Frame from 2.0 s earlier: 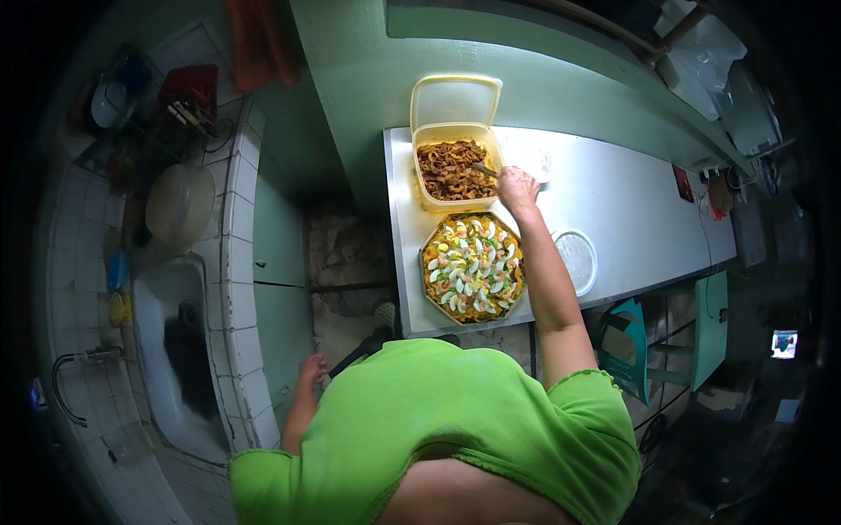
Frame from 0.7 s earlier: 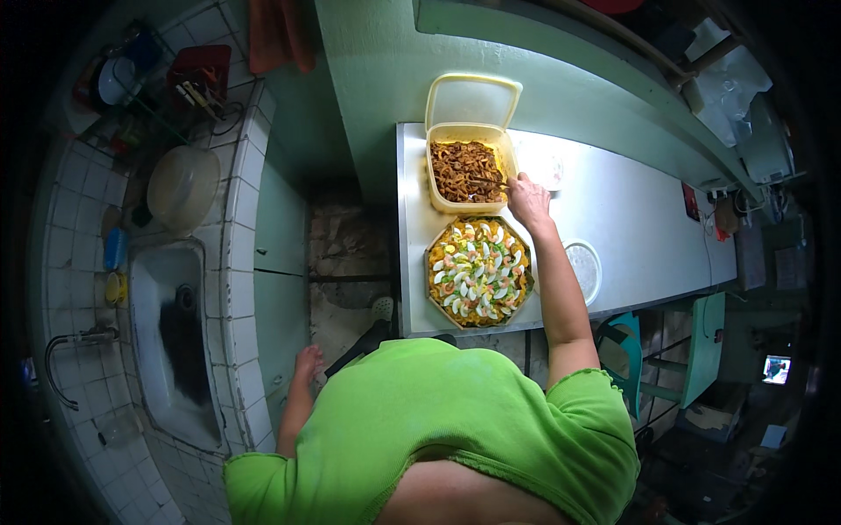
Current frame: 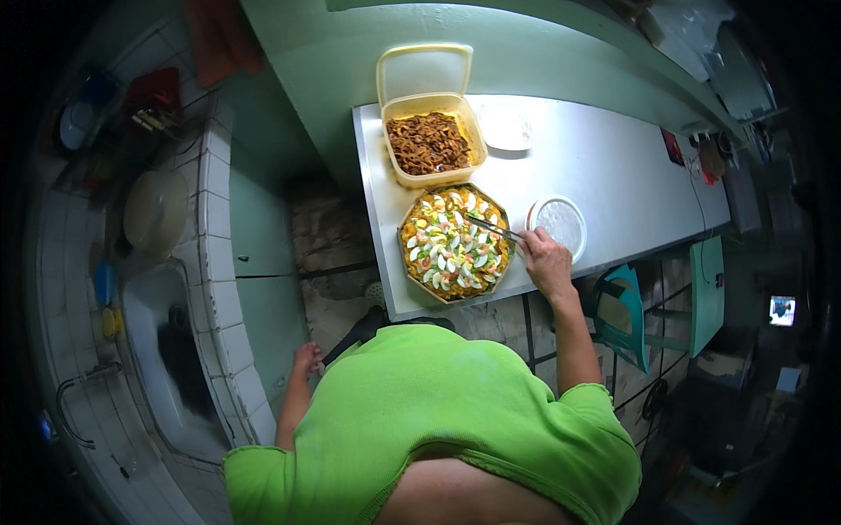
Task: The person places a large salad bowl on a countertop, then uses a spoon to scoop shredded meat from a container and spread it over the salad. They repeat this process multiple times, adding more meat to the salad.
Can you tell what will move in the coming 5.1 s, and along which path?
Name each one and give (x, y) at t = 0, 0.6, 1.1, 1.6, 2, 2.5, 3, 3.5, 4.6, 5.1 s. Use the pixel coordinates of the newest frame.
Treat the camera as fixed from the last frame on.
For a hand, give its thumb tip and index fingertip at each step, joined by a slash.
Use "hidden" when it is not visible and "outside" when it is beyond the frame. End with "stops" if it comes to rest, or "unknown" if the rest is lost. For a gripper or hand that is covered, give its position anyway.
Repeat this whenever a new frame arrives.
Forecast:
metal kitchen tongs: (499, 231) (502, 230) (493, 228) (436, 221) (431, 150) (433, 127) (484, 241) (499, 195) (483, 127) (470, 132)
right hand: (522, 242)/(524, 236) (522, 241)/(524, 240) (513, 237)/(514, 238) (467, 235)/(466, 230) (442, 159)/(446, 164) (448, 131)/(452, 135) (509, 252)/(507, 247) (521, 209)/(518, 208) (497, 134)/(499, 135) (484, 137)/(486, 137)

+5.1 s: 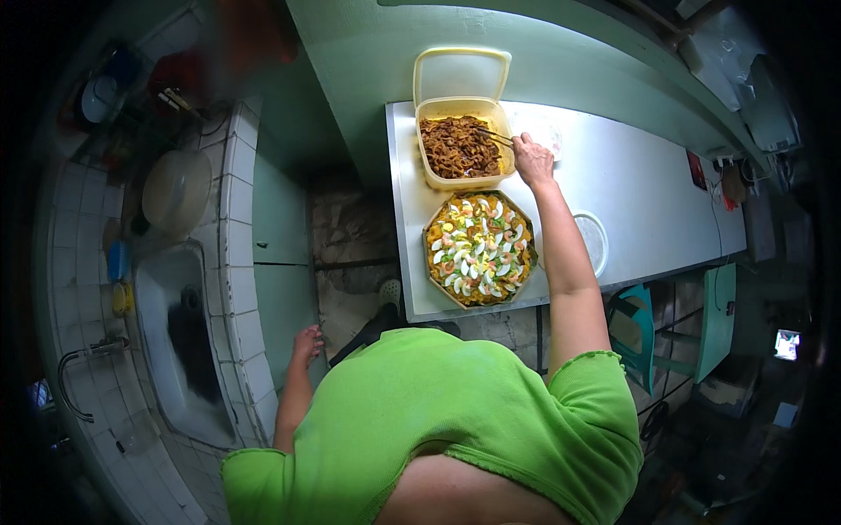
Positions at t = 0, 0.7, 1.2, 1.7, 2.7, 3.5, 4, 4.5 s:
metal kitchen tongs: (502, 139) (507, 224) (506, 276) (511, 177) (501, 138) (540, 259) (525, 164) (521, 152)
left hand: (314, 329)/(317, 327) (320, 321)/(324, 320) (327, 314)/(331, 314) (324, 321)/(328, 320) (320, 322)/(324, 322) (326, 306)/(330, 306) (324, 322)/(327, 321) (320, 329)/(324, 327)
right hand: (516, 145)/(517, 145) (536, 237)/(530, 234) (534, 287)/(530, 285) (531, 189)/(532, 190) (515, 141)/(517, 143) (561, 265)/(563, 270) (543, 174)/(546, 178) (535, 159)/(536, 160)

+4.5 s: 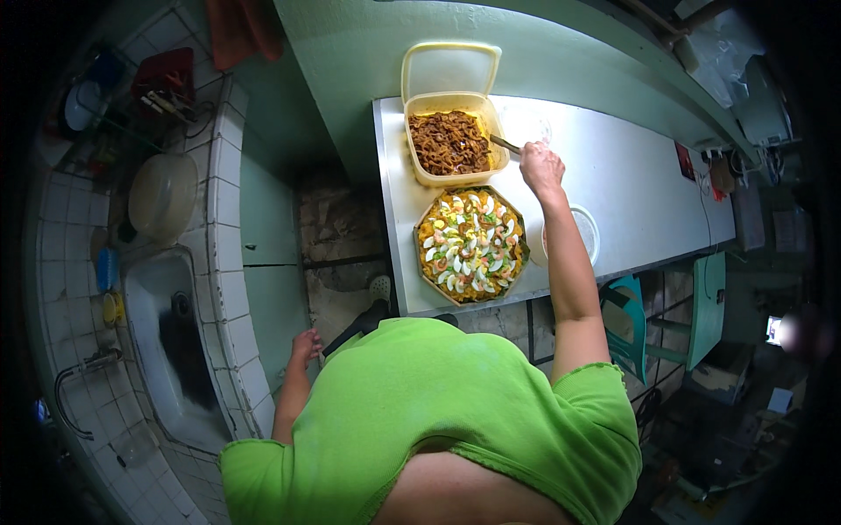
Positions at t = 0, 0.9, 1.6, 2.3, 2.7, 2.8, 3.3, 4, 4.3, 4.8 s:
metal kitchen tongs: (511, 147) (495, 152) (531, 281) (531, 285) (523, 201) (516, 238) (519, 276) stops
left hand: (313, 330)/(317, 327) (316, 330)/(319, 328) (320, 314)/(324, 314) (320, 311)/(324, 312) (318, 308)/(322, 308) (315, 310)/(319, 309) (315, 319)/(318, 319) stops
right hand: (525, 153)/(526, 154) (514, 155)/(516, 158) (552, 301)/(553, 294) (550, 304)/(551, 297) (549, 228)/(550, 221) (545, 253)/(548, 248) (544, 294)/(546, 288) (547, 292)/(544, 292) (544, 294)/(542, 295) (545, 292)/(546, 287)

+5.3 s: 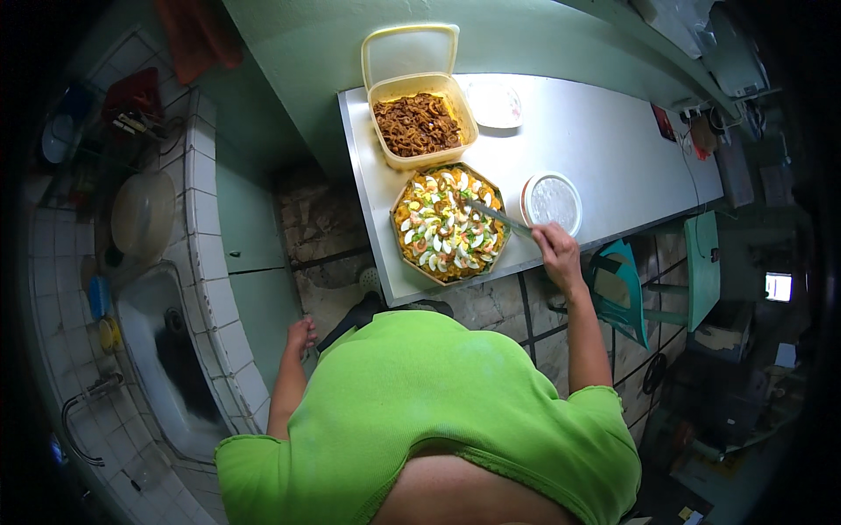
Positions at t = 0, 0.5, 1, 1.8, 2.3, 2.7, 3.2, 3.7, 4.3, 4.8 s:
metal kitchen tongs: (506, 220) (456, 117) (506, 229) (516, 225) (511, 236) (515, 216) (441, 136) (475, 145) (458, 122) (454, 104)
right hand: (536, 230)/(535, 230) (467, 118)/(474, 121) (535, 237)/(535, 231) (541, 234)/(542, 232) (534, 246)/(536, 240) (544, 226)/(542, 219) (458, 136)/(467, 145) (492, 148)/(497, 153) (473, 124)/(479, 125) (476, 111)/(478, 113)

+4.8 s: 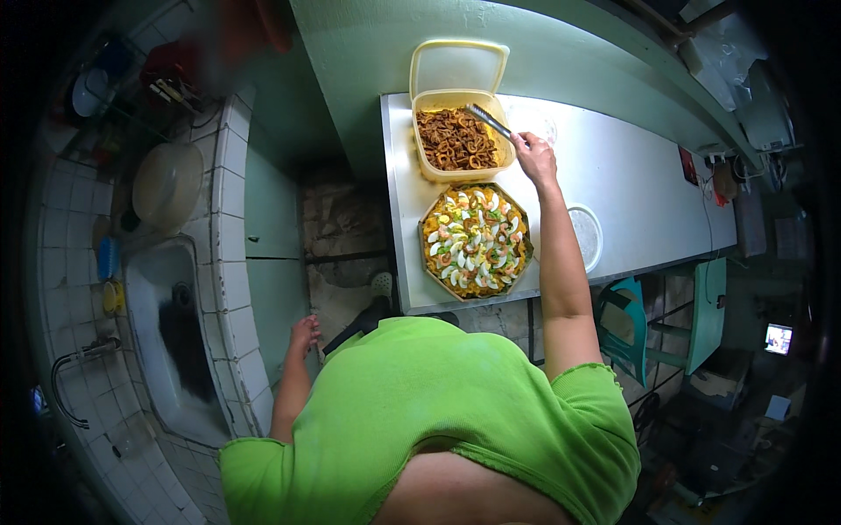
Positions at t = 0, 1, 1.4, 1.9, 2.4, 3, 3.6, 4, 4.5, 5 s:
metal kitchen tongs: (495, 125) (521, 150) (539, 245) (488, 258) (487, 253) (488, 248) (485, 240) (484, 237) (486, 238) (498, 240)
left hand: (310, 319)/(315, 317) (314, 320)/(317, 319) (317, 306)/(321, 306) (320, 306)/(325, 307) (318, 317)/(322, 317) (317, 311)/(321, 312) (342, 269)/(343, 266) (324, 314)/(325, 315) (325, 300)/(327, 300) (319, 318)/(322, 320)
right hand: (516, 135)/(517, 137) (542, 159)/(542, 155) (560, 268)/(563, 258) (509, 273)/(512, 263) (511, 267)/(512, 257) (513, 254)/(516, 253) (508, 254)/(511, 249) (508, 249)/(510, 245) (514, 248)/(514, 246) (523, 250)/(523, 249)

